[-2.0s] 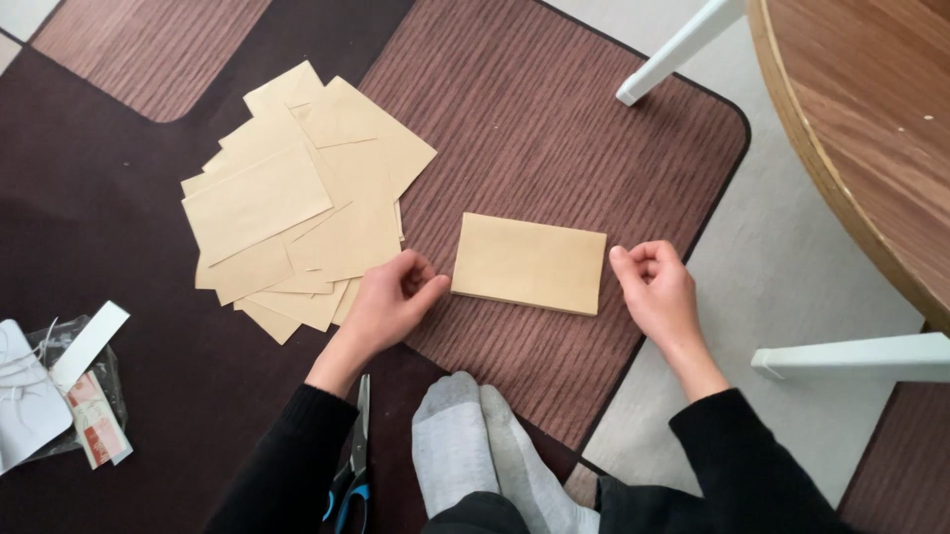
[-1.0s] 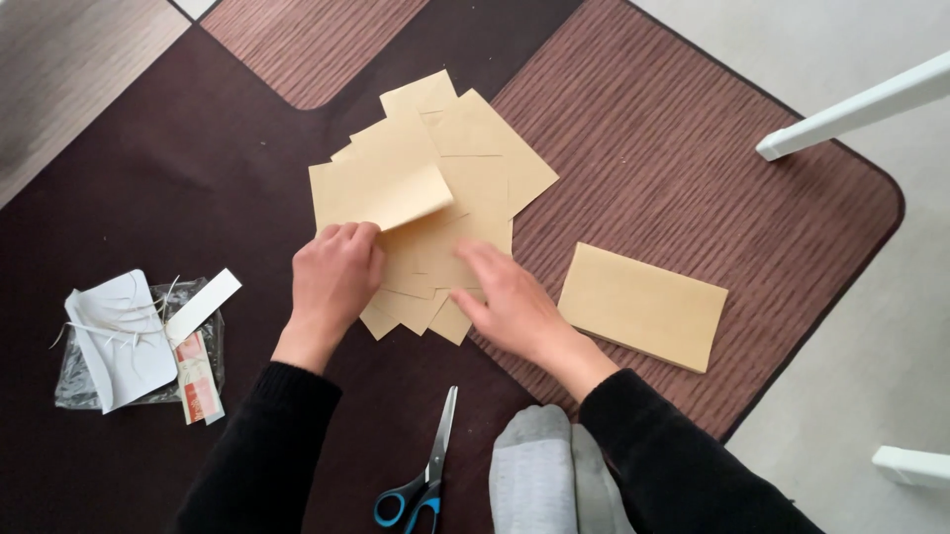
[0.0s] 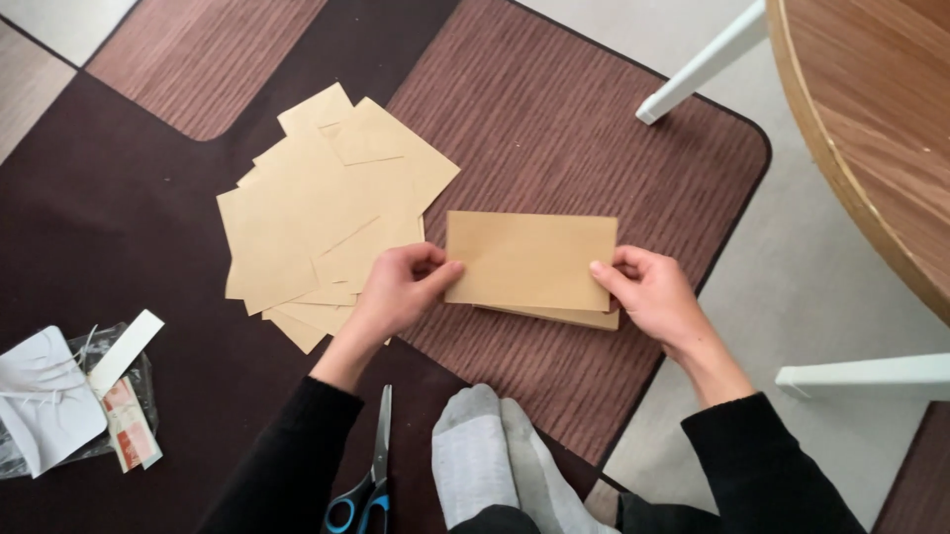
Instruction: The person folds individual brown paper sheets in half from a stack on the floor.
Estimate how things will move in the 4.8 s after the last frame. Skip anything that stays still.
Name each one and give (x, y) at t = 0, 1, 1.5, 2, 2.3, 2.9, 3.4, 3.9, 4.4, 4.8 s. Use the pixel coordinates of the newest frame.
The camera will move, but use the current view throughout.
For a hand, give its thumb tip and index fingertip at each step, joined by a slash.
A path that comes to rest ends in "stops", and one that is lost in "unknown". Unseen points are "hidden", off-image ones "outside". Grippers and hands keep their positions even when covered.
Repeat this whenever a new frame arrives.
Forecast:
brown paper sheet: (530, 261) (553, 277) (538, 280) (538, 280) (538, 280) (538, 280) hidden hidden hidden hidden
brown paper sheet: (301, 205) (301, 205) (301, 205) (297, 206) (305, 202) (436, 233) (549, 275) stops
left hand: (462, 271)/(453, 274) (493, 283)/(475, 286) (439, 266)/(427, 273) (342, 253)/(325, 205) (336, 241)/(337, 235) (361, 236)/(354, 221) (481, 281)/(472, 283) (486, 291)/(471, 295) (489, 292)/(473, 294) (427, 288)/(418, 278)
right hand: (593, 268)/(595, 272) (609, 299)/(625, 311) (605, 267)/(624, 273) (387, 303)/(378, 267) (381, 282)/(378, 249) (513, 238)/(511, 232) (614, 282)/(618, 290) (614, 288)/(625, 303) (610, 291)/(626, 309) (633, 264)/(633, 275)

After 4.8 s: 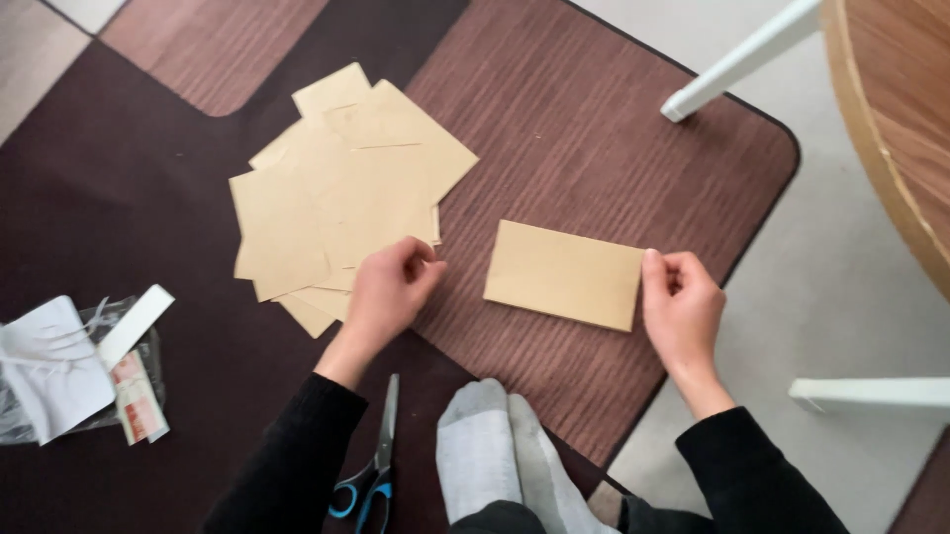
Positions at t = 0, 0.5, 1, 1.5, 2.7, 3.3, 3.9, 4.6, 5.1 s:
brown paper sheet: (393, 208) (386, 208) (388, 203) (443, 235) (577, 267) stops
brown paper sheet: (281, 230) (281, 230) (281, 230) (281, 230) (281, 230) (281, 230) (286, 234) (302, 222) (459, 251)
left hand: (440, 275)/(431, 264) (388, 285)/(395, 224) (356, 243)/(363, 234) (371, 242)/(368, 250) (508, 266)/(489, 270) (500, 261)/(482, 263) (333, 290)/(311, 222) (299, 268)/(308, 260) (377, 249)/(369, 243)
right hand: (653, 261)/(652, 271) (410, 288)/(412, 256) (462, 233)/(480, 198) (522, 233)/(524, 229) (632, 276)/(643, 291) (641, 269)/(651, 280) (422, 290)/(407, 267) (386, 284)/(384, 228) (534, 247)/(535, 242)

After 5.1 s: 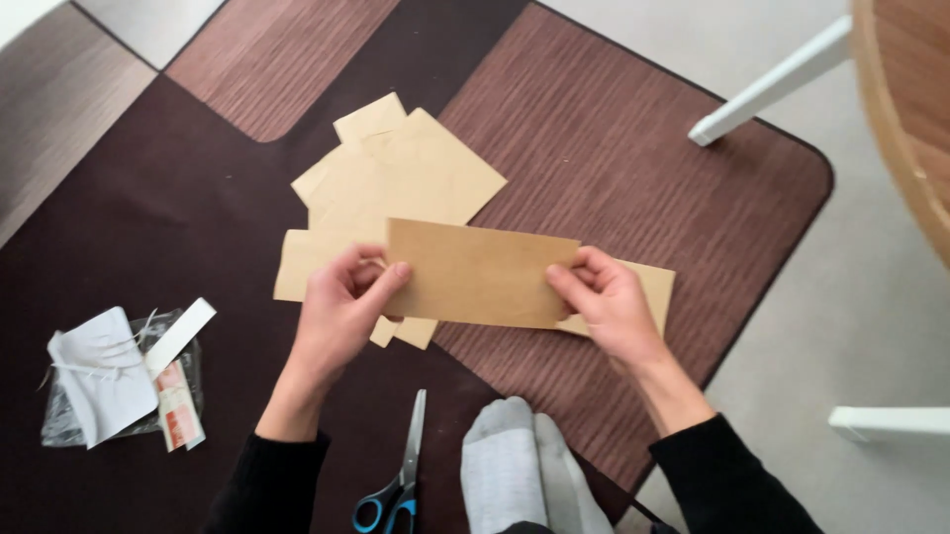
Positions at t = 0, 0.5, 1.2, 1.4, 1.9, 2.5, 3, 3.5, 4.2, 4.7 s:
brown paper sheet: (481, 274) (598, 289) (605, 291) (605, 290) (591, 301) (591, 301) (591, 301) (591, 301) hidden hidden
brown paper sheet: (411, 190) (411, 190) (411, 190) (411, 190) (411, 190) (416, 225) (408, 248) (538, 269) (600, 291) (600, 292)
left hand: (403, 270)/(397, 265) (522, 276)/(513, 277) (534, 285)/(518, 289) (537, 285)/(520, 289) (482, 286)/(473, 281) (409, 299)/(414, 243) (386, 273)/(386, 266) (468, 271)/(462, 277) (535, 289)/(518, 292) (540, 290)/(522, 291)
right hand: (554, 272)/(555, 267) (662, 294)/(671, 306) (658, 297)/(672, 312) (657, 297)/(674, 314) (681, 282)/(685, 293) (441, 306)/(443, 272) (488, 258)/(530, 225) (612, 270)/(603, 273) (665, 309)/(671, 320) (660, 313)/(677, 326)

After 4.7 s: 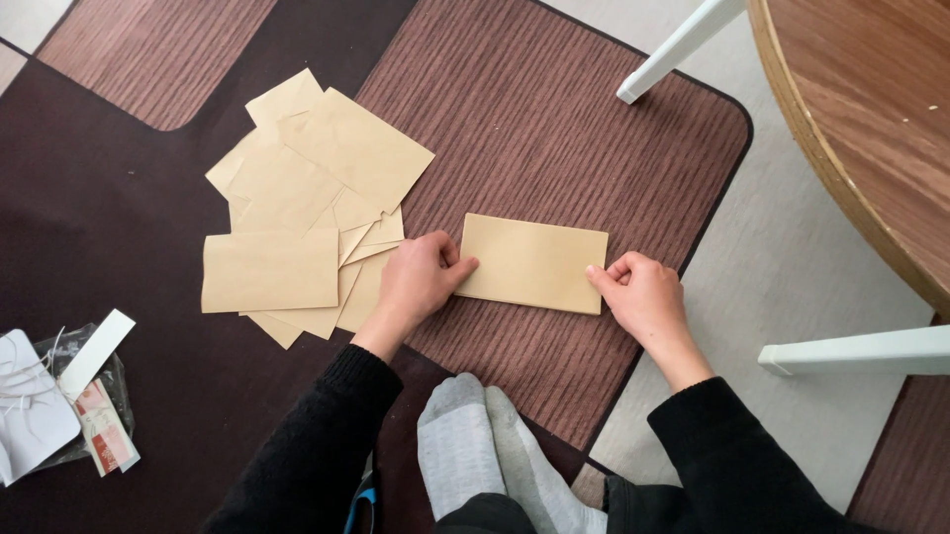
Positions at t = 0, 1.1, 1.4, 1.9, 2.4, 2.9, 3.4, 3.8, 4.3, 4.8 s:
brown paper sheet: (270, 270) (270, 275) (279, 271) (328, 288) (481, 255) (538, 254) (535, 257) stops
left hand: (473, 268)/(455, 270) (321, 266)/(287, 246) (350, 285)/(295, 248) (310, 287)/(318, 275) (411, 264)/(407, 266) (478, 267)/(458, 272) (476, 272)/(458, 276) (476, 274)/(459, 275) (436, 266)/(416, 259) (405, 203)/(379, 153)
right hand: (593, 278)/(610, 288) (442, 260)/(432, 245) (358, 291)/(347, 265) (408, 255)/(418, 222) (546, 254)/(540, 257) (600, 262)/(612, 276) (594, 265)/(610, 280) (594, 267)/(609, 280) (624, 251)/(637, 253) (397, 253)/(392, 228)

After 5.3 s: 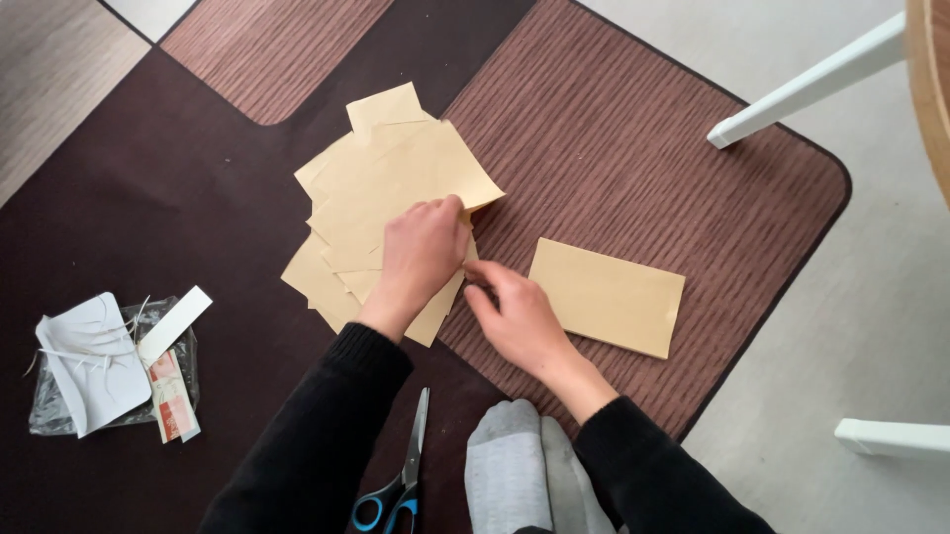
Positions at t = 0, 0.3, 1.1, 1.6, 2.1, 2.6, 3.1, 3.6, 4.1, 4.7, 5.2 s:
brown paper sheet: (441, 175) (508, 216) (615, 297) (608, 301) (606, 301) (610, 297) (610, 297) (610, 297) (610, 297) hidden hidden
brown paper sheet: (378, 193) (378, 193) (378, 193) (378, 193) (378, 193) (378, 193) (404, 195) (410, 210) (492, 283) (621, 303) (630, 302)
left hand: (458, 225)/(451, 222) (488, 240)/(481, 228) (543, 294)/(526, 295) (543, 294)/(524, 296) (541, 298)/(520, 298) (434, 254)/(423, 222) (399, 244)/(391, 214) (400, 266)/(395, 262) (446, 270)/(433, 245) (544, 293)/(528, 296) (557, 294)/(538, 296)
right hand: (471, 292)/(467, 266) (566, 253)/(613, 222) (681, 322)/(689, 332) (672, 329)/(681, 337) (663, 329)/(679, 340) (577, 279)/(576, 271) (433, 297)/(428, 260) (455, 275)/(448, 249) (567, 282)/(561, 260) (681, 323)/(684, 329) (684, 325)/(695, 336)

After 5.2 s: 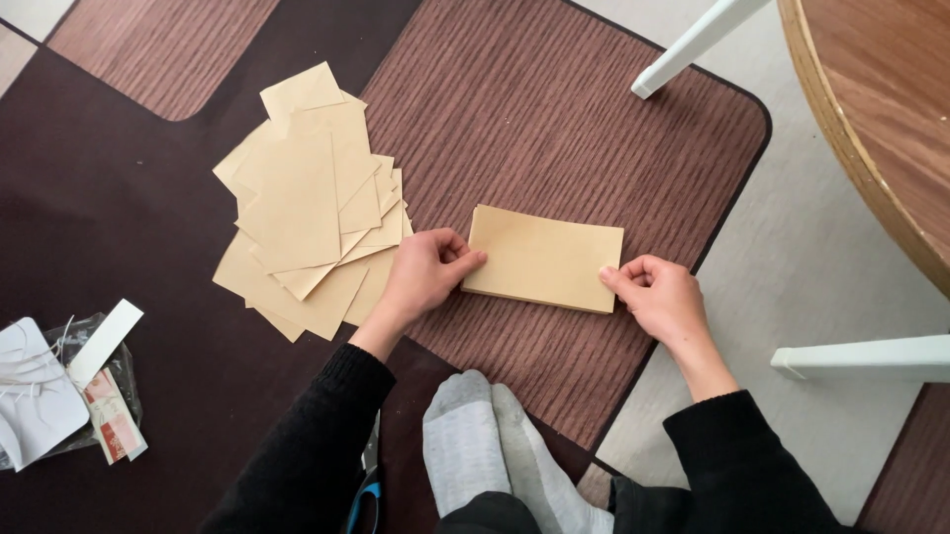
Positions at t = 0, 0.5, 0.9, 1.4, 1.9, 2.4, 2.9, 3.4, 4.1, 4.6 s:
brown paper sheet: (300, 205) (300, 205) (300, 205) (300, 205) (291, 205) (303, 209) (407, 267) (558, 283) (549, 266) (552, 264)
left hand: (482, 262)/(465, 266) (482, 264)/(464, 267) (469, 269)/(462, 257) (441, 264)/(440, 249) (318, 279)/(302, 214) (311, 272)/(311, 277) (327, 254)/(333, 268) (496, 282)/(486, 284) (487, 263)/(471, 270) (495, 261)/(477, 272)
right hand: (606, 277)/(619, 287) (600, 279)/(617, 292) (611, 289)/(619, 282) (619, 276)/(630, 267) (374, 282)/(362, 234) (382, 262)/(366, 218) (495, 254)/(498, 225) (637, 280)/(636, 276) (619, 266)/(624, 280) (624, 264)/(631, 285)

